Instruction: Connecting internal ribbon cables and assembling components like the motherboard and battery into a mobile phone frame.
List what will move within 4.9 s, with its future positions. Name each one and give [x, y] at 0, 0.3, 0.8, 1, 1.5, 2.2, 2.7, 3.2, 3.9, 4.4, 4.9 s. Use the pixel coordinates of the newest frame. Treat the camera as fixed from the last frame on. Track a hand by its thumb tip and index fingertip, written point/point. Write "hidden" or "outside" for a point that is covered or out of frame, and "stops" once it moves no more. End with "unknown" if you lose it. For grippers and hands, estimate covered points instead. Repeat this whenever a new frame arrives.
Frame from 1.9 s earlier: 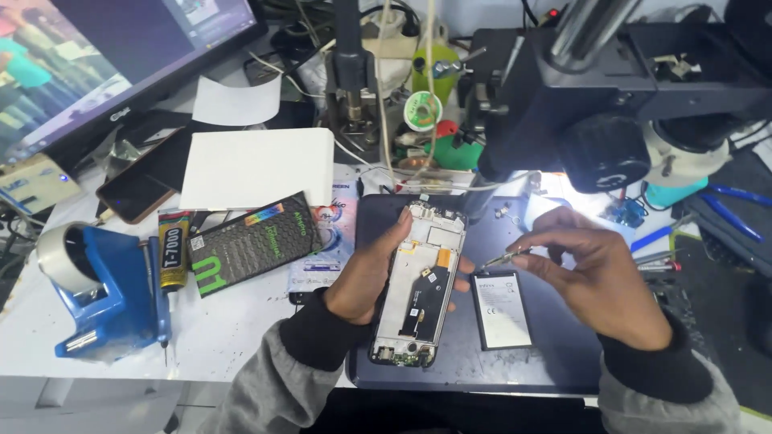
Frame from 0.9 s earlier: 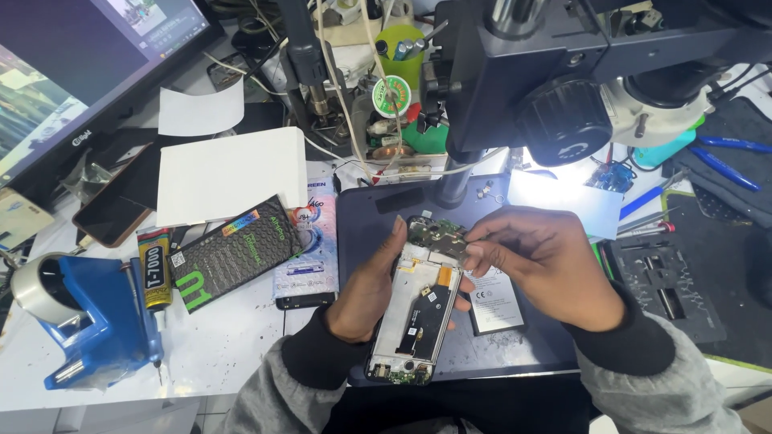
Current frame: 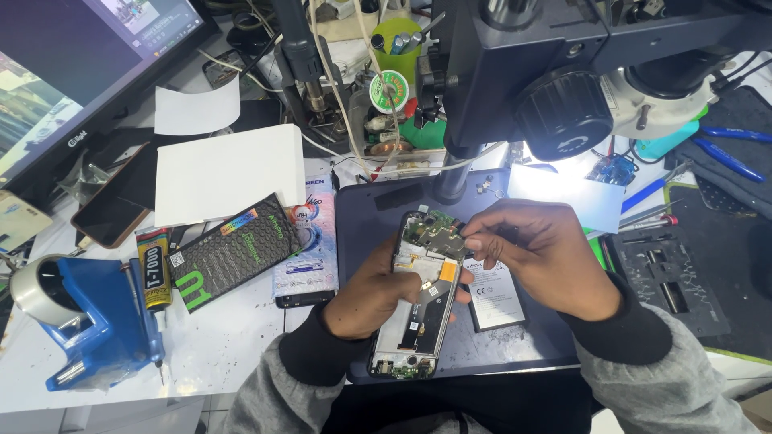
left hand: [428, 289]/[457, 239] [436, 289]/[454, 235] [443, 283]/[461, 239] [442, 265]/[465, 246] [441, 247]/[473, 246] [440, 242]/[471, 249] [441, 234]/[467, 250] [437, 228]/[454, 250] [433, 229]/[445, 256] stops
right hand: [466, 245]/[464, 239] [468, 242]/[465, 238] [468, 241]/[459, 235] [469, 243]/[459, 235] [465, 245]/[464, 232] [465, 233]/[452, 239] [470, 238]/[451, 234] [459, 242]/[440, 198] [453, 255]/[444, 200] stops

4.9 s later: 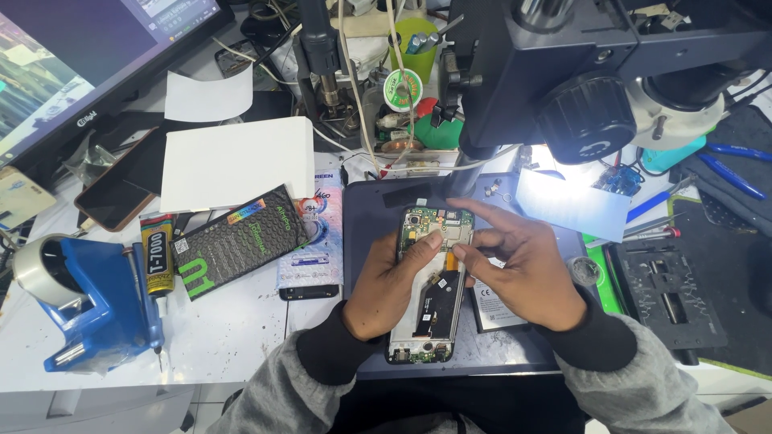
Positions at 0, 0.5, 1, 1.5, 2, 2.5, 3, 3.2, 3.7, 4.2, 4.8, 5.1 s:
opened phone frame: [429, 286] [429, 287] [431, 288] [430, 288] [413, 268] [364, 240] stops
green phone motherboard: [438, 229] [437, 231] [439, 232] [439, 232] [409, 208] [333, 185] stops
left hand: [441, 224]/[452, 254] [444, 222]/[455, 253] [440, 224]/[449, 252] [442, 224]/[452, 254] [406, 205]/[428, 212] [292, 187]/[373, 180] [298, 186]/[372, 183] [299, 186]/[372, 181] [302, 184]/[378, 186] stops
right hand: [462, 253]/[455, 202] [460, 250]/[450, 202] [457, 256]/[451, 202] [460, 257]/[452, 207] [476, 228]/[465, 191] [412, 310]/[411, 272] [414, 305]/[416, 275] [413, 306]/[418, 277] [412, 308]/[419, 281] [411, 309]/[412, 270] [413, 308]/[418, 279] [413, 306]/[416, 281]

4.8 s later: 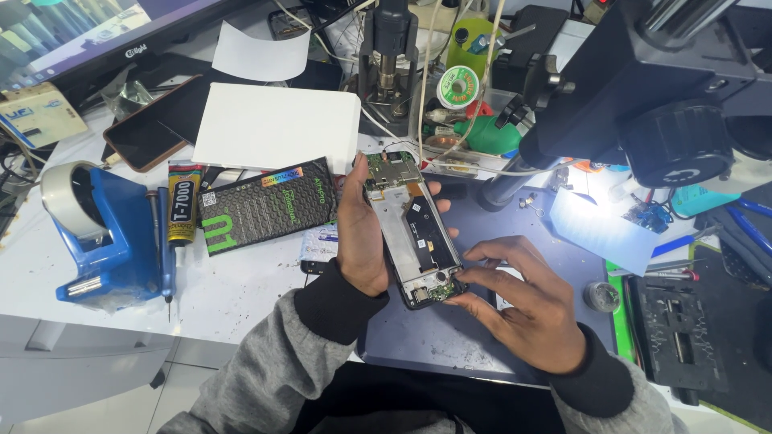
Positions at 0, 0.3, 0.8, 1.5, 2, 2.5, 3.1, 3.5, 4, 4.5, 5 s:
left hand: [357, 160]/[427, 181] [357, 162]/[423, 177] [359, 163]/[418, 180] [363, 164]/[423, 174] [367, 164]/[427, 189] [359, 166]/[417, 184] [358, 167]/[411, 181] [361, 167]/[382, 160] [362, 167]/[382, 163] stops
right hand: [451, 302]/[460, 274] [451, 300]/[458, 275] [456, 294]/[463, 267] [455, 299]/[460, 273] [453, 305]/[459, 284] [453, 294]/[458, 269] [459, 284]/[463, 261] stops

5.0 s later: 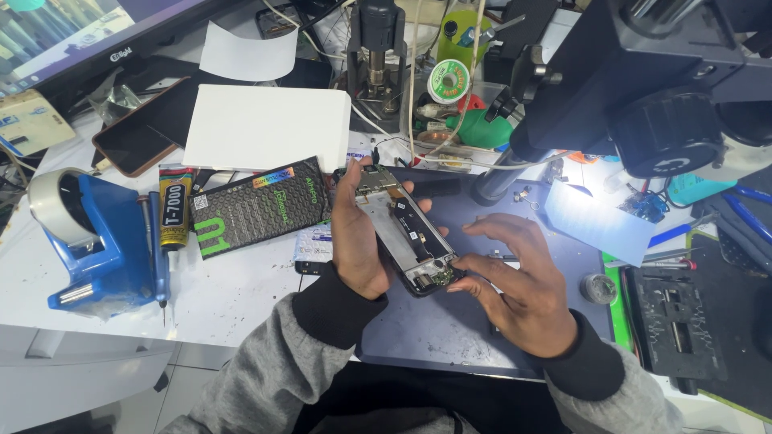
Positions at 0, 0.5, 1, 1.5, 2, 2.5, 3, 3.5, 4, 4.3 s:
green phone motherboard: [373, 180] [371, 174] [370, 175] [379, 189] [363, 160] [373, 158] [372, 158] [393, 179] [395, 176] [397, 175]
left hand: [353, 168]/[374, 166] [352, 163]/[373, 161] [352, 164]/[371, 164] [365, 170]/[399, 187] [340, 156]/[368, 136] [325, 176]/[375, 116] [337, 168]/[423, 164] [353, 174]/[436, 186] [359, 177]/[437, 188] [359, 175]/[437, 182]
right hand: [456, 284]/[456, 263] [454, 289]/[458, 258] [454, 287]/[453, 266] [461, 282]/[463, 260] [463, 287]/[463, 243] [458, 273]/[437, 247] [462, 276]/[454, 243] [461, 291]/[458, 266] [452, 292]/[457, 277] [453, 301]/[455, 276]

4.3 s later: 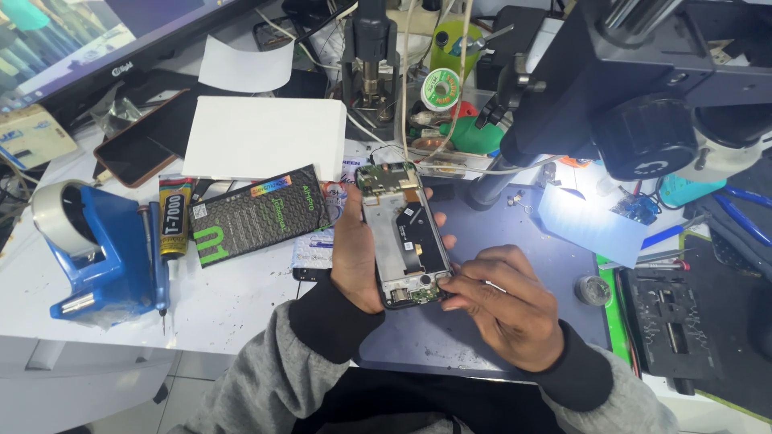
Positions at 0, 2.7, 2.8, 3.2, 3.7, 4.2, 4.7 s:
opened phone frame: [403, 236] hidden hidden [470, 271] [439, 265] [430, 264] [442, 270]
green phone motherboard: [387, 181] hidden hidden [458, 220] [422, 213] [420, 208] [433, 212]
white-labelled phone battery: [499, 289] hidden hidden [471, 278] [449, 273] [436, 277] [445, 279]

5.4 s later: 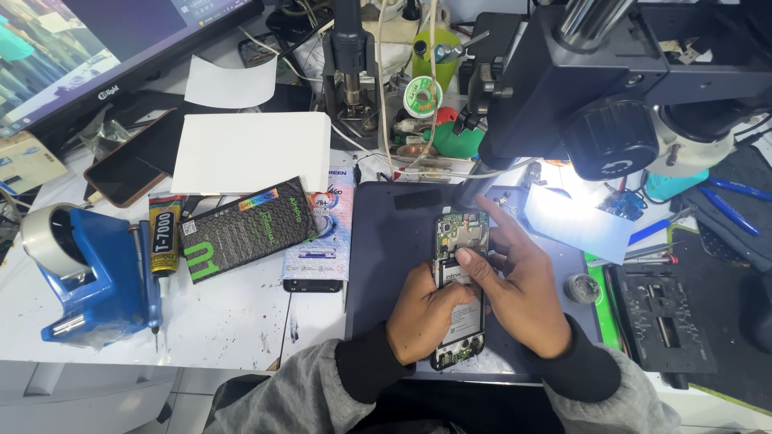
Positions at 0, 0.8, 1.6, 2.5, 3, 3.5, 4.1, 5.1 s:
opened phone frame: [460, 291] [459, 293] [460, 296] [463, 295] [456, 293] [466, 318] [460, 322] [457, 296]
green phone motherboard: [463, 234] [464, 236] [468, 239] [470, 238] [467, 240] [489, 265] [483, 270] [457, 239]
white-labelled phone battery: [461, 300] [460, 302] [460, 307] [461, 308] [455, 305] [463, 332] [459, 335] [456, 307]
left hand: [472, 289]/[484, 294] [471, 292]/[486, 289] [474, 297]/[487, 294] [447, 258]/[497, 265] [437, 244]/[490, 248] [466, 255]/[495, 270] [462, 257]/[462, 289] [426, 227]/[477, 235]
right hand: [461, 251]/[474, 198] [458, 254]/[470, 203] [462, 256]/[472, 208] [472, 252]/[482, 208] [484, 265]/[486, 225] [489, 243]/[479, 235] [480, 249]/[468, 235] [481, 250]/[480, 230]

